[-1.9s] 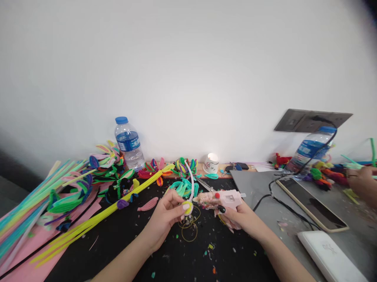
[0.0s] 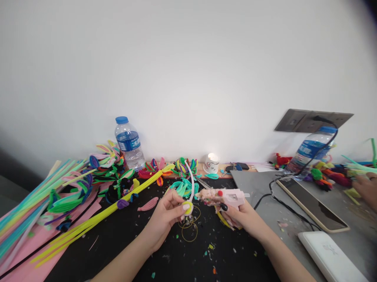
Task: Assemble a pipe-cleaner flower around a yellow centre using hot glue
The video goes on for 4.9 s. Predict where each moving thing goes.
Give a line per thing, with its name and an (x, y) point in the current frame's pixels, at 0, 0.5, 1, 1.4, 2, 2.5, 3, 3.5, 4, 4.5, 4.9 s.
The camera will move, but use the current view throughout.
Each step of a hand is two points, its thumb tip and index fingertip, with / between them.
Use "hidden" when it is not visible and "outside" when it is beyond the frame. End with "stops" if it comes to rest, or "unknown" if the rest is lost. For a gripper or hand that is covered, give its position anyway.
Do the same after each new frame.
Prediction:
pink hot glue gun: (230, 198) (228, 203) (228, 204) (226, 206) (224, 207) (227, 204) (224, 208) (225, 208) (234, 192) (239, 182) (243, 189)
yellow flower centre with pale pink pipe cleaner: (188, 207) (187, 205) (187, 204) (187, 204) (187, 203) (187, 203) (187, 203) (187, 203) (183, 200) (191, 214) (198, 236)
left hand: (190, 204)/(180, 205) (188, 203)/(180, 204) (186, 202)/(179, 202) (187, 202)/(179, 203) (186, 202)/(178, 202) (186, 202)/(178, 202) (186, 201)/(178, 202) (187, 200)/(178, 201) (182, 197)/(175, 200) (193, 212)/(183, 211) (200, 237)/(191, 230)
right hand: (222, 205)/(222, 213) (223, 211)/(221, 218) (222, 211)/(221, 215) (220, 215)/(214, 213) (217, 217)/(218, 219) (221, 213)/(214, 210) (218, 219)/(216, 219) (217, 219)/(218, 221) (223, 199)/(221, 197) (242, 190)/(246, 181) (225, 197)/(213, 185)

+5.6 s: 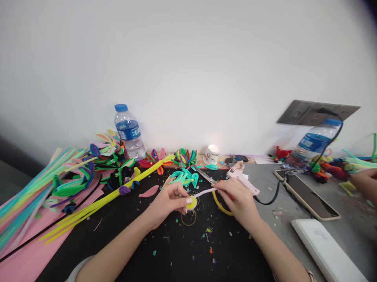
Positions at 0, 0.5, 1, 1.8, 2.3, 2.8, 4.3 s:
yellow flower centre with pale pink pipe cleaner: (192, 202) (190, 192) (187, 188) (186, 188) (187, 188) (186, 186) (193, 194)
left hand: (193, 199)/(186, 198) (190, 192)/(182, 192) (186, 187)/(181, 188) (186, 187)/(180, 187) (188, 187)/(181, 188) (185, 185)/(179, 185) (191, 195)/(184, 193)
right hand: (220, 189)/(213, 188) (219, 191)/(211, 191) (213, 195)/(206, 195) (201, 206)/(194, 206) (198, 208)/(192, 212) (199, 205)/(192, 206) (203, 206)/(202, 209)

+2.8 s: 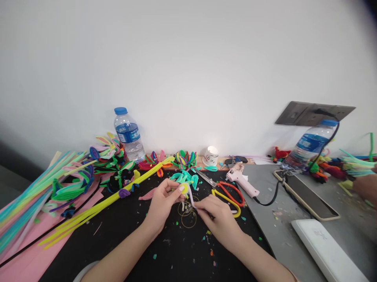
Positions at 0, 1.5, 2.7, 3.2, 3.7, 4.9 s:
yellow flower centre with pale pink pipe cleaner: (186, 189) (192, 196) (192, 204) (193, 204) (192, 202) (191, 201)
left hand: (184, 187)/(179, 187) (190, 197)/(183, 196) (195, 205)/(189, 200) (194, 206)/(190, 195) (193, 201)/(189, 194) (193, 200)/(190, 194)
right hand: (199, 208)/(192, 208) (203, 208)/(201, 211) (204, 213)/(203, 214) stops

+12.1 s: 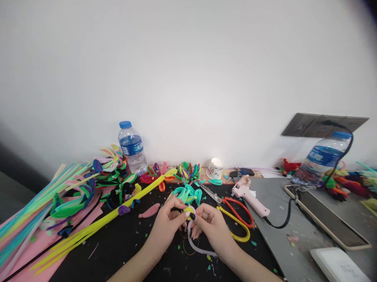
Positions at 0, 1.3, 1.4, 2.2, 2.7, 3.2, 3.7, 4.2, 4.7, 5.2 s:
left hand: (191, 211)/(185, 213) (185, 206)/(185, 201) (185, 205)/(185, 201) (180, 200)/(170, 208) (176, 197)/(167, 200) (172, 194)/(173, 192) (181, 200)/(174, 192) (172, 195)/(171, 192) (173, 195)/(170, 190) (178, 196)/(174, 189)

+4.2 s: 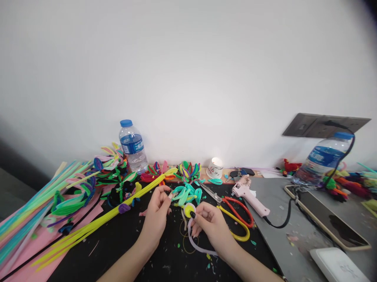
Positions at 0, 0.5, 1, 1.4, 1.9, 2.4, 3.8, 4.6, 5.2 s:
left hand: (172, 193)/(171, 191) (173, 193)/(171, 189) (178, 195)/(175, 187) (179, 196)/(174, 183) (179, 197)/(172, 189) (179, 199)/(173, 195) stops

